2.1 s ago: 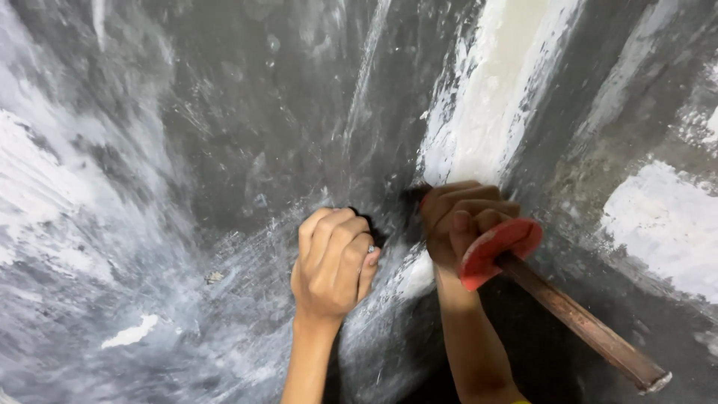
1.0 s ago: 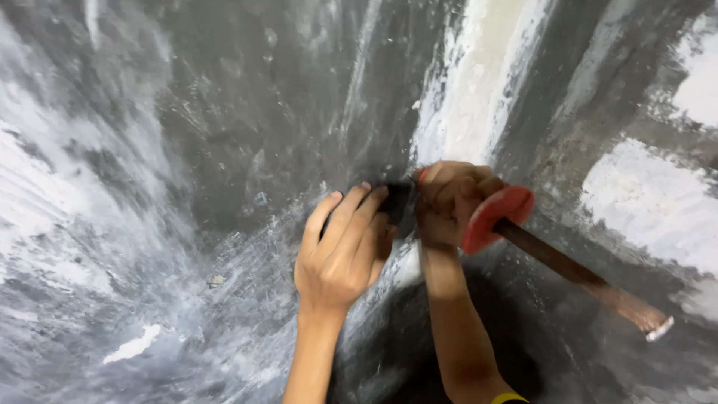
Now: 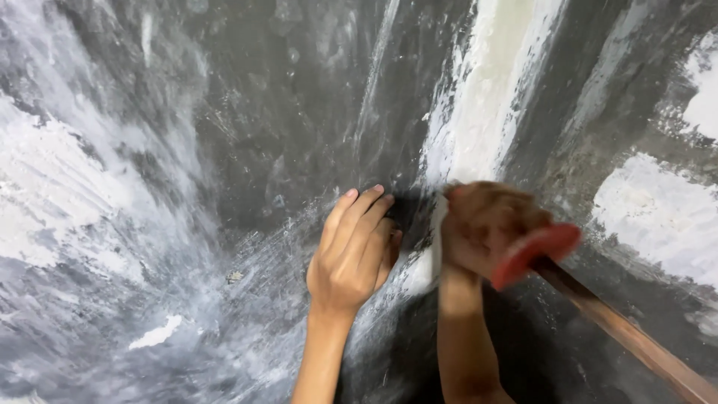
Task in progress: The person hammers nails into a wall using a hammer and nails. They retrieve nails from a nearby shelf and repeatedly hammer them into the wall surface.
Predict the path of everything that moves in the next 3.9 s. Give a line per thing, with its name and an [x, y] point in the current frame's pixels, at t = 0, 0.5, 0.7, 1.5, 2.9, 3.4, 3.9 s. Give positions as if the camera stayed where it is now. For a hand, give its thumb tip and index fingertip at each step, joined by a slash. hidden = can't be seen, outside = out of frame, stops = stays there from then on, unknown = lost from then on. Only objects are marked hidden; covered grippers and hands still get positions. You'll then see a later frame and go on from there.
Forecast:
steel chisel with red hand guard: [535, 255] [493, 219] [521, 234] [502, 214] outside outside outside
left hand: [392, 221]/[389, 221] [389, 223]/[382, 221] [392, 223]/[385, 221] [387, 225]/[379, 225] outside outside outside
right hand: [493, 202]/[493, 215] [469, 186]/[453, 200] [502, 193]/[481, 221] [452, 202]/[462, 222] outside outside outside

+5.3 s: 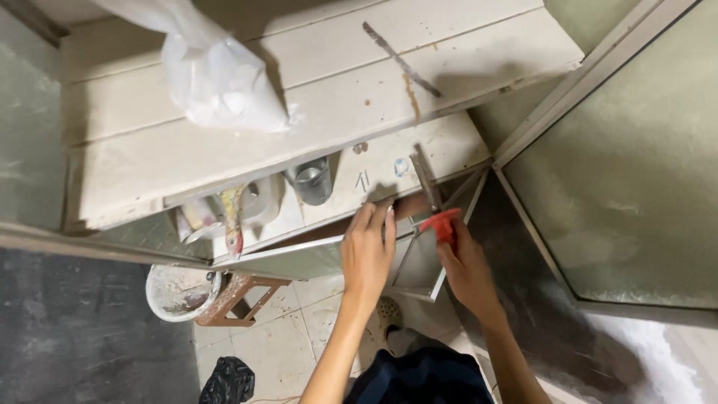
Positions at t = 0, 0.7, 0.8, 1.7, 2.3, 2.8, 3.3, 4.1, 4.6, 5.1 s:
steel chisel with red hand guard: [440, 220] [419, 157] [418, 157] [420, 154] [423, 149] [408, 136] [408, 136] hidden hidden hidden
left hand: [389, 212]/[388, 205] [389, 153]/[385, 147] [385, 153]/[384, 149] [389, 154]/[381, 157] [400, 175]/[382, 146] [358, 265]/[342, 238] outside/[201, 396] outside [126, 355]/[118, 346] [145, 325]/[138, 316]
right hand: [443, 243]/[441, 227] [425, 165]/[431, 146] [420, 158]/[430, 134] [409, 148]/[426, 119] [400, 179]/[416, 138] [366, 249]/[374, 202] outside/[239, 373] [163, 397]/[154, 358] [157, 322]/[152, 292] [150, 314]/[154, 288]

